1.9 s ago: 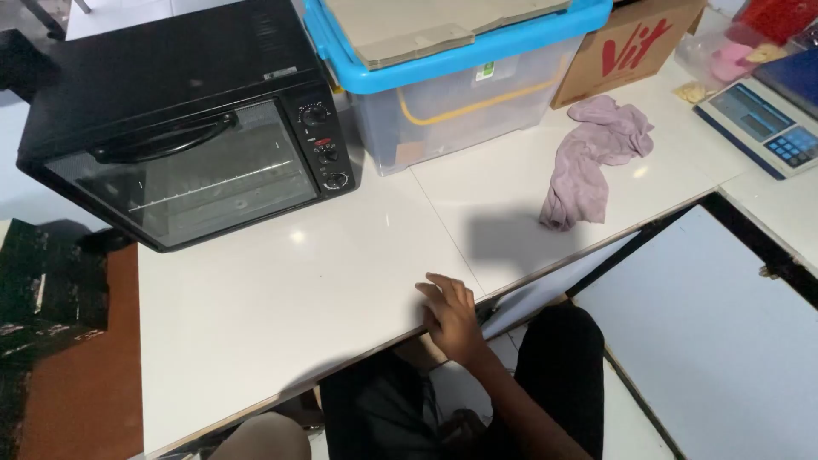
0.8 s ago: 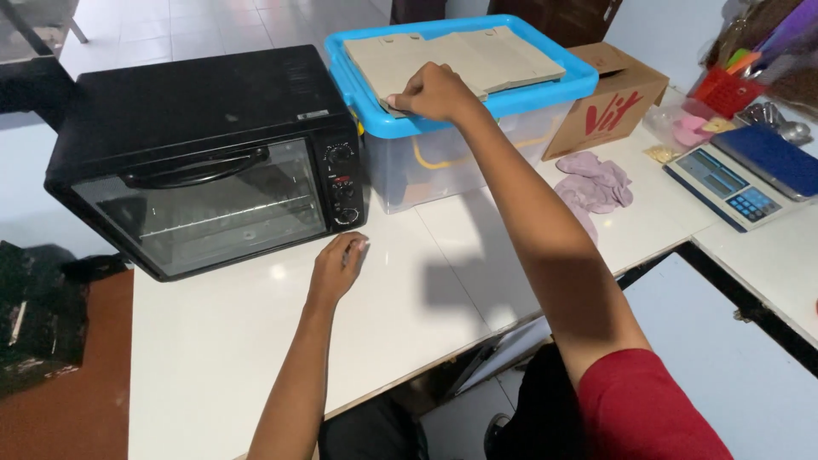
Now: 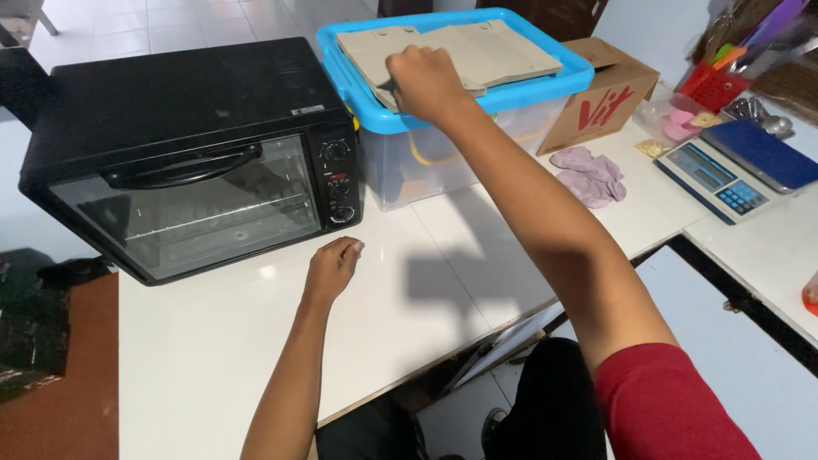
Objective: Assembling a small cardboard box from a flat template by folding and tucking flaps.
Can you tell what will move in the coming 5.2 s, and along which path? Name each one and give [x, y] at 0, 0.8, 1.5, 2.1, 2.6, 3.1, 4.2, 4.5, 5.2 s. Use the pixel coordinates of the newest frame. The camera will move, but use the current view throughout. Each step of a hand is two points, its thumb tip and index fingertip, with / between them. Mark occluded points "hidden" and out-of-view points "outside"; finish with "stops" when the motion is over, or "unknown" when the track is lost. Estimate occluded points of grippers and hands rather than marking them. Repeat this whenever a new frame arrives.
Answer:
green and beige cardboard box template: [454, 54] [451, 57] [449, 59] [460, 28] [486, 79] [434, 285] [419, 271] [415, 284] [408, 288]
left hand: [355, 245]/[360, 253] [352, 244]/[357, 250] [353, 245]/[357, 252] [350, 245]/[355, 251] [340, 237]/[349, 239] [363, 255]/[372, 234] [417, 328]/[418, 294] [427, 346]/[418, 313] [397, 356]/[387, 322]

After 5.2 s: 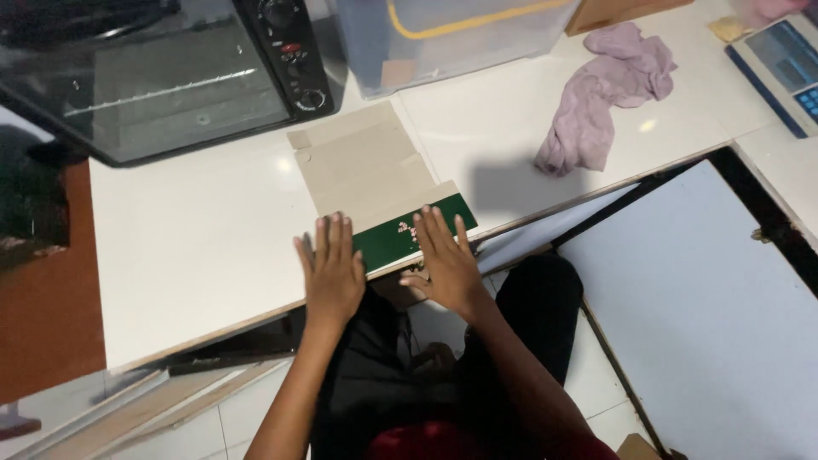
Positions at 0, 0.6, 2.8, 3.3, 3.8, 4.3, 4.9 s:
green and beige cardboard box template: [376, 189] [377, 193] [363, 192] [384, 196] [373, 224] [368, 218] [369, 214]
lilac cloth: [601, 95] [601, 95] outside outside hidden hidden hidden
left hand: [363, 258]/[355, 224] [385, 280]/[378, 237] [374, 285]/[364, 242] [388, 282]/[381, 237] [336, 299]/[340, 280] [350, 254]/[337, 227] [364, 250]/[354, 220]
right hand: [401, 285]/[412, 223] [532, 187]/[549, 160] outside [432, 284]/[423, 225] [444, 261]/[438, 254] [397, 237]/[396, 207] [384, 244]/[381, 212]

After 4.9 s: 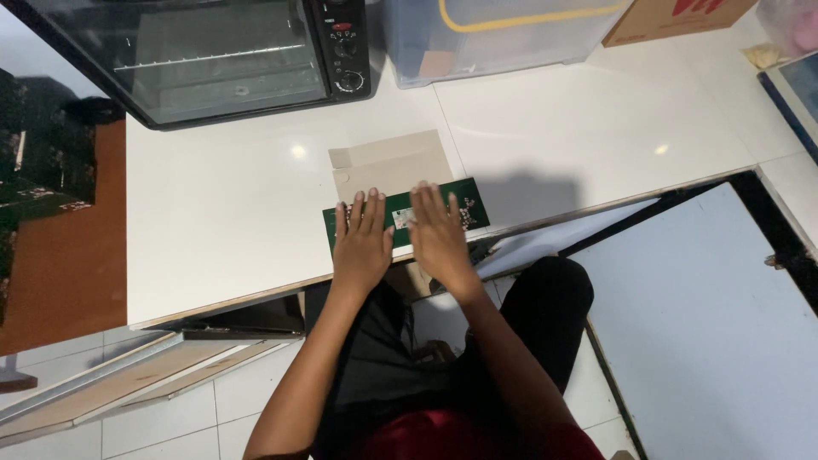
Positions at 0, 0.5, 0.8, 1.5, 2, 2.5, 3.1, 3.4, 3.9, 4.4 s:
green and beige cardboard box template: [399, 192] [401, 189] [398, 187] [398, 196] [400, 188] [417, 189] [417, 234] stops
left hand: [391, 226]/[384, 196] [397, 223]/[385, 194] [390, 223]/[378, 192] [366, 178]/[358, 153] [351, 141]/[341, 117] [338, 137]/[326, 112] [365, 145]/[371, 141] [369, 154]/[375, 151] [393, 165]/[396, 141] [357, 167]/[352, 151]
right hand: [410, 223]/[411, 190] [423, 214]/[423, 183] [431, 212]/[434, 178] [426, 250]/[415, 184] [432, 257]/[417, 197] [487, 222]/[478, 222] [419, 200]/[409, 183] [361, 168]/[365, 132] [399, 150]/[413, 124] [407, 148]/[416, 124]

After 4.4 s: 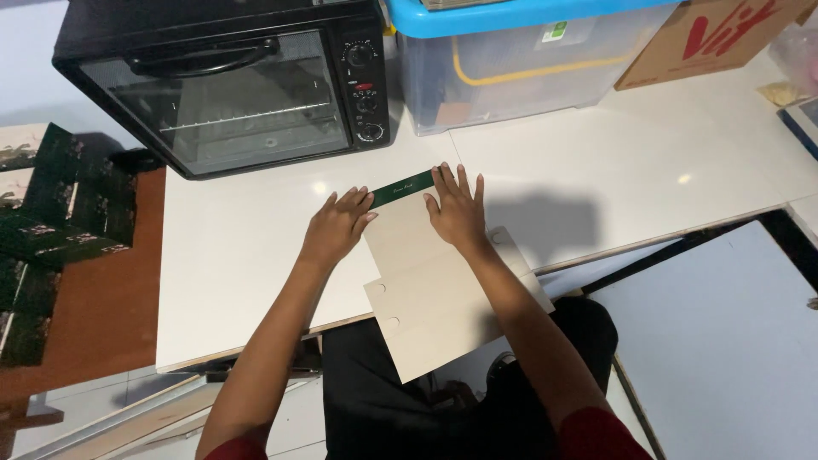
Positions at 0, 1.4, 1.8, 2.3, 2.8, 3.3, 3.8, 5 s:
green and beige cardboard box template: [437, 275] [437, 241] [433, 243] [439, 248] [438, 248] [440, 248] [448, 240] [451, 270]
left hand: [378, 212]/[373, 196] [415, 192]/[423, 184] [436, 212]/[435, 183] [418, 227]/[410, 181] [417, 233]/[408, 181] [415, 232]/[409, 183] [392, 188]/[397, 150] [375, 184]/[378, 159]
right hand: [426, 193]/[434, 169] [470, 216]/[463, 217] [447, 219]/[447, 206] [427, 198]/[441, 171] [415, 217]/[412, 187] [423, 233]/[412, 213] [482, 253]/[499, 207] [408, 209]/[405, 184]

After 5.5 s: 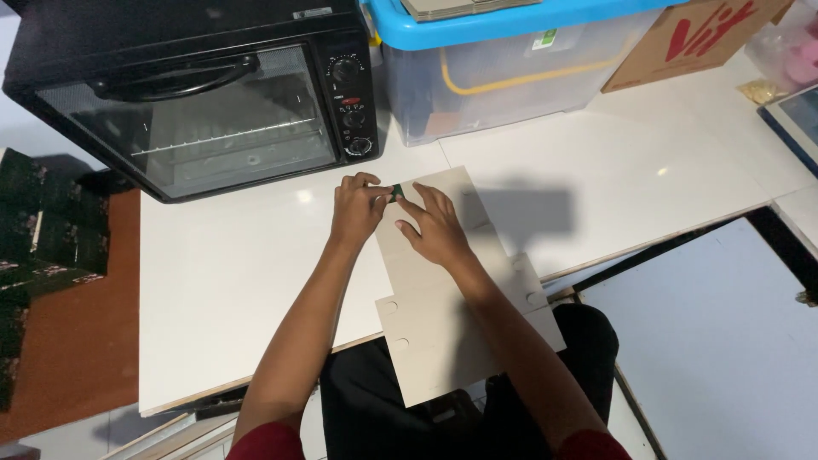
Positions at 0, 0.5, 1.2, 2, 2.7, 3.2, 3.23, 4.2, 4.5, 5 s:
green and beige cardboard box template: [447, 284] [447, 284] [447, 284] [453, 285] [461, 283] [463, 285] [463, 285] [467, 283] [467, 278] [458, 269]
left hand: [386, 199]/[392, 192] [399, 211]/[392, 188] [363, 218]/[381, 185] [407, 211]/[405, 189] [400, 201]/[406, 181] [418, 210]/[408, 180] [421, 213]/[411, 182] [412, 213]/[421, 197] [415, 212]/[421, 196] [411, 208]/[415, 188]
right hand: [398, 222]/[398, 199] [398, 222]/[397, 199] [401, 220]/[399, 198] [403, 209]/[405, 193] [379, 254]/[395, 219] [363, 293]/[398, 246] [362, 295]/[398, 246] [407, 262]/[393, 241] [406, 281]/[406, 251] [382, 276]/[401, 231]

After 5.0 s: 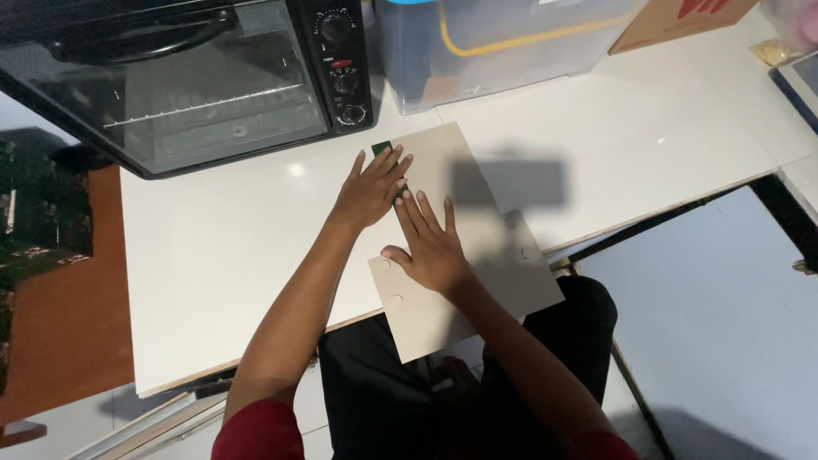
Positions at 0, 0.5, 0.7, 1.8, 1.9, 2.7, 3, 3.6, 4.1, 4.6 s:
green and beige cardboard box template: [458, 243] [460, 244] [461, 242] [464, 237] [464, 238] [457, 230] [456, 221] [461, 220] stops
left hand: [408, 180]/[411, 158] [424, 216]/[415, 164] [424, 211]/[413, 162] [423, 203]/[410, 162] [423, 202]/[410, 162] [415, 189]/[398, 153] [414, 186]/[395, 152] [413, 187]/[394, 150] [411, 189]/[389, 159] [420, 199]/[417, 166]
right hand: [380, 252]/[397, 204] [360, 301]/[406, 236] [374, 292]/[406, 237] [386, 273]/[402, 224] [386, 281]/[404, 229] [433, 318]/[426, 280] [450, 285]/[473, 254] [416, 298]/[432, 252] [464, 297]/[437, 267] [545, 274]/[500, 264]

